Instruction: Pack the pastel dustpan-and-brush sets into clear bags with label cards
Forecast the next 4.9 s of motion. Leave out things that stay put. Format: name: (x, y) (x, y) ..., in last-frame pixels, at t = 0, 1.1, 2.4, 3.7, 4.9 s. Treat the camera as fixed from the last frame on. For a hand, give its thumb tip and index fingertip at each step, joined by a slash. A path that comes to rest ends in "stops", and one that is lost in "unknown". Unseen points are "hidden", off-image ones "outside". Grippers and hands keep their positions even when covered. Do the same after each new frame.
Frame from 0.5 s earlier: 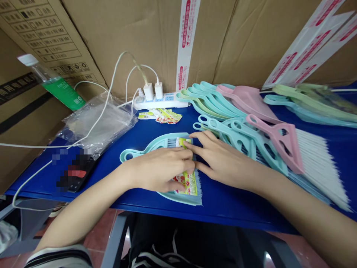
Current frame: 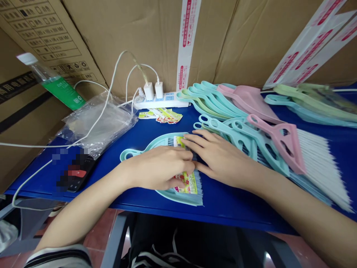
clear plastic bag: (100, 123) (100, 123) (96, 119) (105, 129) (105, 135)
left hand: (182, 185)/(184, 179) (174, 168)/(176, 173) (117, 133)/(119, 130) (126, 148)/(125, 155) (144, 165)/(152, 147)
right hand: (189, 158)/(178, 145) (188, 154)/(182, 143) (189, 151)/(187, 144) (190, 150)/(187, 143) (191, 143)/(186, 128)

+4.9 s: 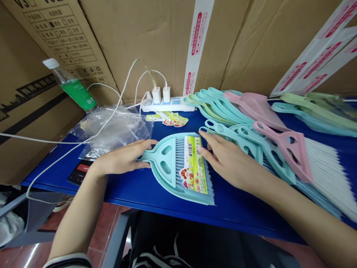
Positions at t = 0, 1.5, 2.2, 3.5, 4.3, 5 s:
light blue dustpan-and-brush set: (177, 165) (190, 162) (185, 161) (182, 158) (177, 159) (165, 158)
yellow-green label card: (195, 165) (207, 161) (202, 160) (199, 161) (194, 161) (186, 160)
clear plastic bag: (120, 134) (130, 152) (144, 152) (156, 158) (159, 159) (168, 163)
left hand: (152, 164)/(160, 148) (142, 145)/(139, 151) (162, 144)/(160, 149) (141, 145)/(139, 151) (135, 145)/(134, 152) (126, 148)/(133, 147)
right hand: (198, 146)/(193, 132) (199, 149)/(194, 133) (197, 148)/(192, 135) (194, 151)/(191, 137) (198, 145)/(197, 132) (195, 156)/(182, 147)

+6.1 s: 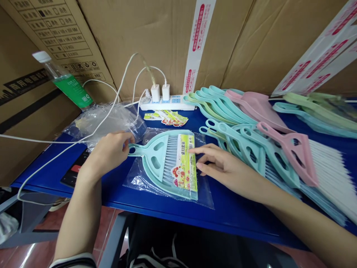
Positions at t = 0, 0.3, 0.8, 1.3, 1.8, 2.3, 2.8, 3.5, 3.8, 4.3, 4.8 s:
light blue dustpan-and-brush set: (166, 160) (166, 160) (162, 159) (160, 159) (159, 159) (159, 160) (160, 162) (161, 174) (163, 174) (172, 173) (175, 164)
yellow-green label card: (186, 162) (186, 162) (180, 161) (178, 162) (177, 162) (177, 162) (177, 164) (173, 182) (174, 184) (180, 185) (182, 178)
clear plastic bag: (169, 166) (169, 166) (169, 166) (170, 167) (168, 167) (169, 168) (169, 170) (168, 189) (172, 191) (181, 192) (184, 181)
left hand: (124, 146)/(132, 147) (123, 146)/(132, 147) (120, 145)/(129, 144) (119, 146)/(126, 146) (119, 143)/(130, 142) (134, 144)/(139, 144) (132, 144)/(140, 148) (134, 143)/(143, 147) (137, 138)/(146, 141) (149, 140)/(146, 144) (162, 147)/(161, 139)
right hand: (196, 163)/(183, 157) (192, 165)/(186, 157) (193, 160)/(194, 154) (196, 161)/(194, 155) (198, 160)/(189, 152) (193, 161)/(181, 155) (199, 156)/(187, 147) (207, 155)/(192, 147) (212, 166)/(194, 156) (224, 179)/(222, 183) (223, 182)/(228, 189)

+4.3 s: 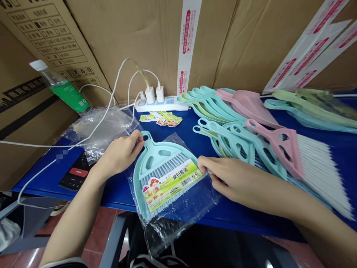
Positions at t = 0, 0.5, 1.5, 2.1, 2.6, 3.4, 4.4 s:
light blue dustpan-and-brush set: (165, 172) (168, 163) (170, 160) (171, 161) (174, 157) (176, 150) (176, 150)
yellow-green label card: (172, 183) (175, 176) (176, 177) (175, 177) (177, 170) (178, 164) (176, 164)
clear plastic bag: (173, 190) (176, 179) (176, 177) (175, 177) (177, 168) (179, 161) (176, 155)
left hand: (143, 142)/(140, 145) (154, 147)/(155, 140) (141, 214)/(153, 203) (139, 199)/(134, 211) (139, 181)/(138, 192) (150, 176)/(161, 174) (154, 165)/(155, 172)
right hand: (214, 175)/(211, 180) (213, 179)/(217, 185) (200, 178)/(207, 189) (198, 172)/(202, 179) (201, 170)/(202, 165) (197, 175)/(191, 179) (198, 174)/(202, 184)

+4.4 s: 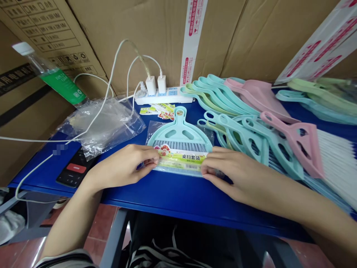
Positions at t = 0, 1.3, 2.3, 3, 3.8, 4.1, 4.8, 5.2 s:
left hand: (157, 162)/(157, 169) (144, 152)/(147, 152) (150, 152)/(173, 154) (155, 155)/(175, 154) (151, 154)/(172, 153) (154, 154)/(174, 151) (154, 155)/(170, 157) (154, 153)/(168, 156)
right hand: (204, 171)/(209, 182) (208, 158)/(210, 153) (212, 157)/(208, 162) (212, 157)/(208, 161) (197, 156)/(190, 158) (193, 161)/(180, 157) (199, 159)/(188, 160) (206, 157)/(194, 163)

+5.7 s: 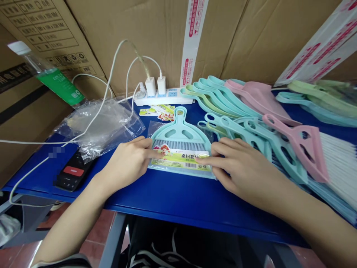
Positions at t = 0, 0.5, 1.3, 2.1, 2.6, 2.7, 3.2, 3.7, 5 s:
left hand: (143, 153)/(163, 157) (134, 153)/(156, 157) (130, 153)/(154, 156) (130, 151)/(149, 158) (139, 145)/(148, 154) (149, 153)/(157, 161) (156, 165)/(166, 170) (160, 164)/(171, 166) (163, 163)/(169, 164)
right hand: (212, 159)/(196, 164) (219, 159)/(202, 165) (223, 159)/(206, 166) (227, 160)/(209, 167) (220, 149)/(206, 158) (212, 154)/(199, 161) (191, 176)/(183, 171) (193, 171)/(184, 172) (200, 167)/(191, 174)

